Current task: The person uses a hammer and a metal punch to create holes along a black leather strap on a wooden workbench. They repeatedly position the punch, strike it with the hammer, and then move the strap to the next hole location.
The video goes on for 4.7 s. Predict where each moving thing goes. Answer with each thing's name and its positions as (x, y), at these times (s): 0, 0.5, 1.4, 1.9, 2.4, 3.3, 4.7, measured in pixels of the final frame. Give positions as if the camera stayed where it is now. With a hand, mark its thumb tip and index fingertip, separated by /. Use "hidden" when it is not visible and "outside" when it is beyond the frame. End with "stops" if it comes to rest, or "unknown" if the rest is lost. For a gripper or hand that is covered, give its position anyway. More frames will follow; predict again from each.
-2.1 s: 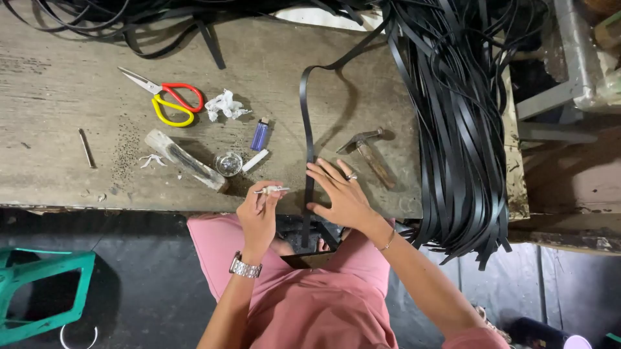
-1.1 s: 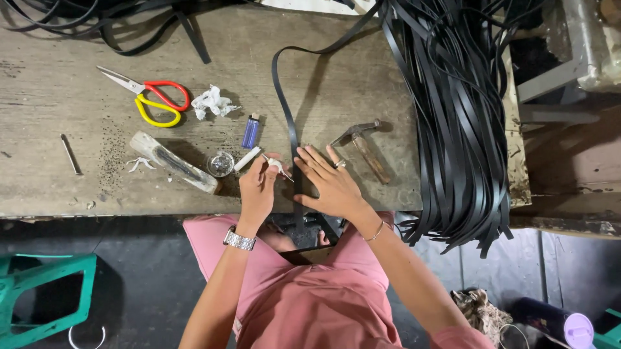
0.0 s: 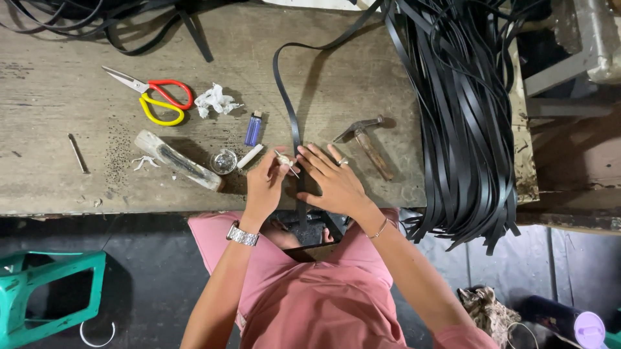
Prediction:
wooden-handled hammer: (367, 144) (367, 144) (367, 144) (370, 140) (335, 167) (368, 145) (368, 145)
metal punch with white wrapping: (286, 162) (287, 160) (291, 163) (298, 172) (302, 175) (299, 171) (291, 162)
left hand: (288, 161)/(285, 146) (286, 160)/(286, 147) (297, 166)/(296, 159) (301, 174)/(304, 164) (304, 176)/(306, 168) (299, 174)/(300, 162) (292, 166)/(287, 151)
right hand: (292, 196)/(296, 157) (292, 195)/(296, 156) (292, 196)/(297, 157) (366, 148)/(380, 143) (331, 187)/(343, 173) (302, 186)/(301, 163) (297, 197)/(302, 166)

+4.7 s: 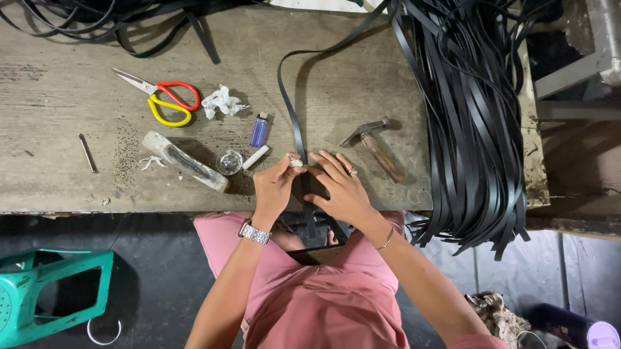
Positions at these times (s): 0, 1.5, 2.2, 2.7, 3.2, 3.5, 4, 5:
wooden-handled hammer: (374, 146) (327, 168) (372, 141) (376, 140) (376, 140) (376, 140) (378, 140) (358, 143)
metal punch with white wrapping: (296, 163) (306, 168) (305, 170) (283, 158) (296, 161) (298, 161) (305, 168) (307, 168)
left hand: (297, 167)/(292, 153) (304, 175)/(308, 162) (305, 174)/(309, 159) (280, 159)/(279, 148) (300, 165)/(295, 151) (301, 165)/(297, 150) (306, 171)/(306, 154) (305, 175)/(309, 162)
right hand: (301, 198)/(307, 167) (332, 187)/(343, 176) (372, 154)/(382, 140) (303, 191)/(303, 161) (301, 196)/(304, 164) (301, 195)/(305, 164) (376, 151)/(392, 142) (356, 158)/(370, 145)

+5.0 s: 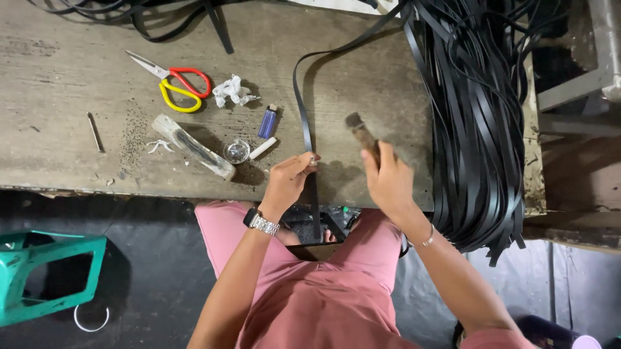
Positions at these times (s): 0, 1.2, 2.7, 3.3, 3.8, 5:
wooden-handled hammer: (366, 139) (376, 135) (359, 145) (383, 140) (383, 140) (335, 158)
metal punch with white wrapping: (313, 161) (301, 153) (313, 160) (309, 159) (300, 151) (312, 161)
left hand: (311, 168)/(316, 155) (306, 157)/(302, 143) (311, 165)/(318, 153) (309, 162)/(311, 149) (301, 156)/(296, 141) (313, 164)/(316, 152)
right hand: (363, 153)/(377, 142) (311, 184)/(313, 161) (353, 161)/(366, 147) (308, 179)/(313, 154) (308, 188)/(312, 160) (334, 171)/(343, 156)

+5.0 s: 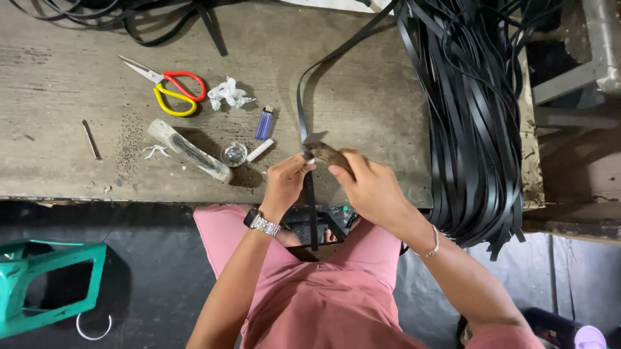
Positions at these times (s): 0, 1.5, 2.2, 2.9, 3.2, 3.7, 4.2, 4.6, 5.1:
wooden-handled hammer: (333, 158) (372, 144) (367, 142) (355, 151) (361, 137) (374, 138) stops
metal punch with white wrapping: (310, 162) (298, 152) (306, 157) (310, 160) (310, 157) (306, 159) (298, 153) (301, 154) (309, 162)
left hand: (311, 164)/(313, 153) (300, 156)/(292, 139) (308, 160)/(307, 144) (313, 164)/(313, 149) (309, 164)/(313, 147) (308, 160)/(310, 148) (300, 157)/(295, 142) (302, 158)/(300, 143) (311, 166)/(312, 150)
right hand: (332, 171)/(341, 156) (304, 187)/(310, 159) (365, 157)/(380, 142) (342, 170)/(358, 165) (357, 151)/(370, 140) (306, 175)/(310, 158) (304, 188)/(311, 162) (303, 188)/(311, 161) (371, 148)/(385, 138)

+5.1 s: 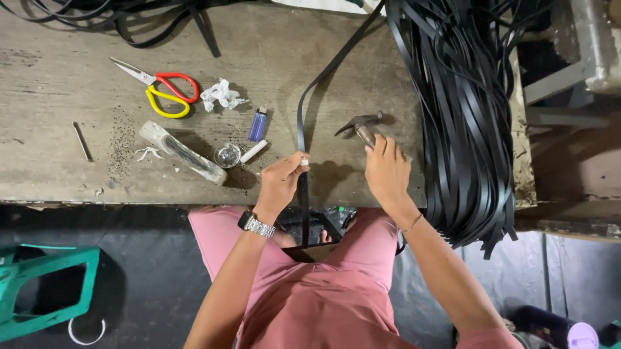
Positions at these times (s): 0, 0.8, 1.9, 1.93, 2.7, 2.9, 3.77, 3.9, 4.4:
wooden-handled hammer: (369, 137) (339, 151) (365, 138) (365, 138) (358, 128) (326, 153) (358, 136) stops
metal punch with white wrapping: (304, 162) (307, 159) (293, 153) (293, 153) (300, 158) (303, 158) (301, 158) (300, 158) (280, 154)
left hand: (306, 166)/(307, 150) (304, 167)/(308, 153) (295, 157)/(289, 142) (296, 157)/(290, 142) (301, 162)/(301, 146) (300, 165)/(299, 148) (301, 163)/(303, 147) (300, 162)/(301, 146) (280, 153)/(280, 143)
right hand: (366, 148)/(380, 138) (333, 171)/(341, 153) (303, 187)/(305, 166) (303, 187)/(306, 166) (357, 140)/(367, 153) (327, 168)/(343, 170) (345, 152)/(351, 138) (310, 171)/(311, 152) (299, 192)/(302, 160)

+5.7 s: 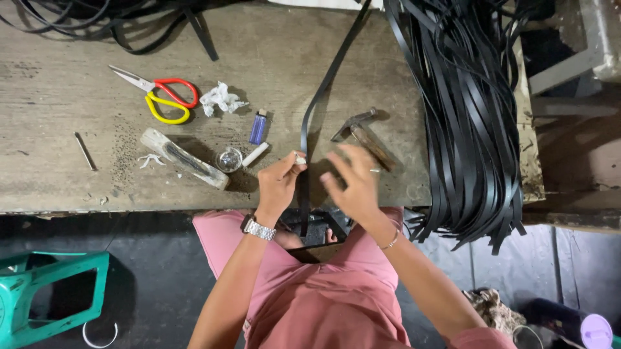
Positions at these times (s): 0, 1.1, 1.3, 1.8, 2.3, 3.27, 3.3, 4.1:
wooden-handled hammer: (366, 138) (341, 151) (364, 139) (362, 142) (362, 142) (358, 136) (357, 138) (354, 143)
left hand: (304, 163)/(303, 151) (303, 167)/(304, 151) (305, 169)/(306, 152) (302, 159)/(300, 155) (293, 158)/(288, 145) (304, 166)/(305, 151) stops
right hand: (323, 173)/(327, 153) (338, 172)/(351, 170) (363, 153)/(378, 146) (301, 187)/(309, 167) (302, 193)/(305, 168) (361, 152)/(370, 155) (360, 153)/(369, 158) (353, 158)/(372, 165)

